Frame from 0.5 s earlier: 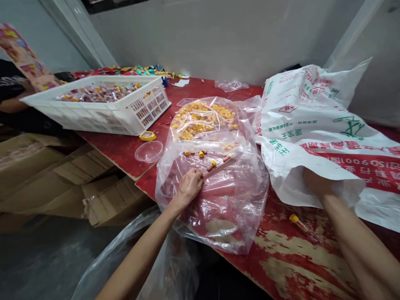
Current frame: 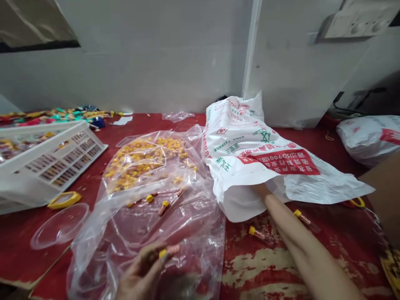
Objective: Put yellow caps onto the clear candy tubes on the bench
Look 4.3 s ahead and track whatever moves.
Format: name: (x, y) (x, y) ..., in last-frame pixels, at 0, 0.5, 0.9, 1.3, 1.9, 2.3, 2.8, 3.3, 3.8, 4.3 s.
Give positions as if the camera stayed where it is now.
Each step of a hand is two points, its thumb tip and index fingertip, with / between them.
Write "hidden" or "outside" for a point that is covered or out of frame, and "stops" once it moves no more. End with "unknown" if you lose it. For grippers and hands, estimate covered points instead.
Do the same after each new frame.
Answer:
yellow-capped candy tube: (169, 251) (216, 268) (250, 286) outside (281, 251) (282, 230) (285, 228) stops
yellow-capped candy tube: hidden hidden hidden hidden hidden hidden hidden hidden (259, 284) (269, 296)
left hand: (169, 252)/(164, 244) (214, 276)/(208, 263) (246, 298)/(239, 281) outside/(252, 292) (209, 255)/(215, 246) (169, 204)/(170, 206) unknown
right hand: (245, 184)/(250, 181) (252, 183)/(252, 190) (281, 288)/(273, 288) outside (287, 265)/(279, 252) (285, 231)/(282, 224) (250, 176)/(250, 173) (263, 206)/(261, 198) outside outside/(311, 271)

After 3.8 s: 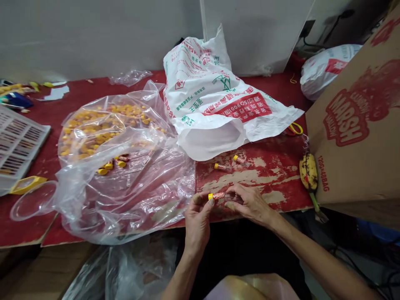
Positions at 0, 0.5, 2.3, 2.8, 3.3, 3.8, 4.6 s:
yellow-capped candy tube: (217, 196) (222, 199) (220, 183) stops
yellow-capped candy tube: hidden hidden hidden hidden (164, 202) (216, 202) (234, 205)
right hand: (228, 203)/(224, 196) (245, 188)/(244, 175) (224, 148)/(222, 148) (216, 123)/(220, 124) (216, 144)/(213, 137) (225, 201)/(228, 191) (231, 208)/(226, 204)

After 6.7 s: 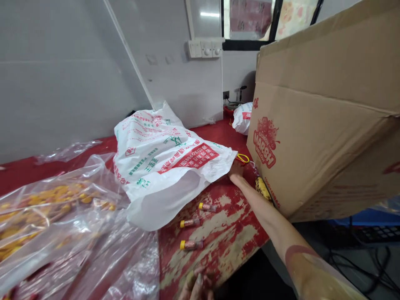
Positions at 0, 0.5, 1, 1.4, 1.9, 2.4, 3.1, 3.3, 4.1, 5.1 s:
yellow-capped candy tube: (190, 223) (190, 223) (190, 223) (190, 223) (190, 223) (190, 223) (190, 223) (190, 223) (216, 231) (220, 234)
yellow-capped candy tube: hidden (235, 234) (227, 246) (219, 257) (215, 251) (211, 245) (212, 248) (212, 248) hidden hidden
yellow-capped candy tube: (192, 245) (192, 245) (192, 245) (192, 245) (182, 252) (182, 252) (180, 251) (180, 251) (175, 249) (176, 249)
yellow-capped candy tube: hidden (184, 292) (176, 281) (171, 274) (167, 270) hidden hidden hidden hidden (158, 266)
right hand: (225, 170)/(228, 167) (231, 226)/(235, 230) (233, 228)/(233, 233) (219, 246)/(221, 252) (185, 279)/(172, 262) (214, 243)/(214, 245) (238, 228)/(243, 232) (215, 250)/(213, 246) (217, 230)/(219, 229) (224, 224)/(224, 230)

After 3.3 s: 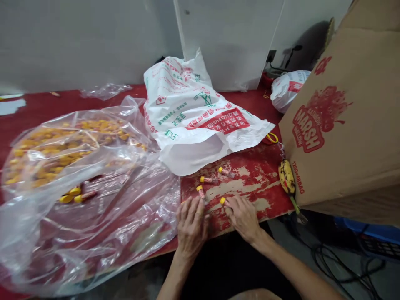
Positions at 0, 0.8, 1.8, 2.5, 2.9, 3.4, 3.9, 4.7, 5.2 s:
yellow-capped candy tube: (209, 180) (231, 192) (237, 195) (210, 190) (210, 190) (210, 190) (210, 190) (240, 157) (238, 183)
yellow-capped candy tube: (226, 203) hidden hidden hidden (202, 208) (202, 208) (198, 214) (201, 255) (207, 249)
yellow-capped candy tube: (226, 172) (226, 172) (226, 172) (224, 174) (236, 183) (252, 194) (187, 251) (193, 252) (197, 249)
yellow-capped candy tube: (202, 196) (194, 193) stops
left hand: (204, 215)/(204, 201) (199, 205)/(202, 195) (196, 210)/(194, 198) (194, 210)/(188, 197) (207, 243)/(210, 231) (231, 241)/(235, 230) (192, 245)/(194, 233) (201, 241)/(199, 231) unknown
right hand: (228, 206)/(225, 202) (233, 191)/(233, 192) (240, 188)/(238, 194) (227, 176)/(225, 174) (251, 187)/(257, 192) (249, 190)/(252, 194) (203, 216)/(196, 206) (236, 171)/(235, 168) (239, 183)/(243, 185)

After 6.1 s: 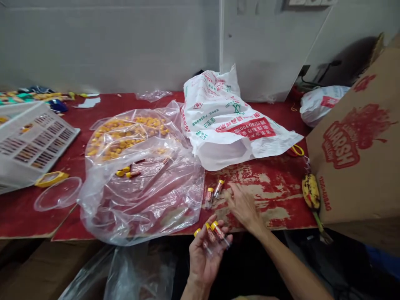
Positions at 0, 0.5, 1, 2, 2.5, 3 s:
yellow-capped candy tube: (220, 234) (220, 238) (226, 231) (202, 247) (194, 252) (136, 276)
yellow-capped candy tube: (212, 236) (213, 239) (218, 233) (194, 249) (201, 248) (157, 264)
yellow-capped candy tube: (203, 241) (204, 243) (210, 236) (187, 255) (194, 254) (149, 277)
yellow-capped candy tube: (218, 190) (217, 193) (213, 205) (199, 248) (204, 241) (155, 260)
yellow-capped candy tube: (209, 197) (209, 197) (209, 197) (213, 196) (195, 214) (168, 244)
left hand: (209, 227)/(214, 218) (208, 229)/(212, 220) (215, 226)/(218, 215) (192, 242)/(194, 229) (204, 244)/(211, 231) (157, 260)/(159, 238)
right hand: (225, 194)/(224, 191) (220, 192)/(218, 187) (243, 195)/(243, 200) (216, 198)/(215, 197) (244, 197)/(250, 206) (184, 245)/(184, 228)

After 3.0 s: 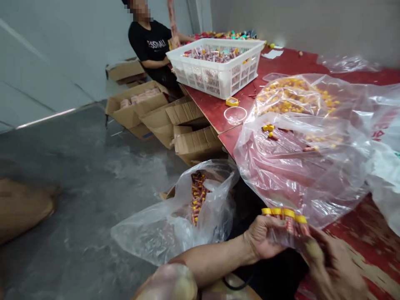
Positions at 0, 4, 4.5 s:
yellow-capped candy tube: (275, 137) (304, 140) outside
left hand: (286, 226)/(296, 214) (297, 139)/(290, 135) (397, 262)/(372, 237)

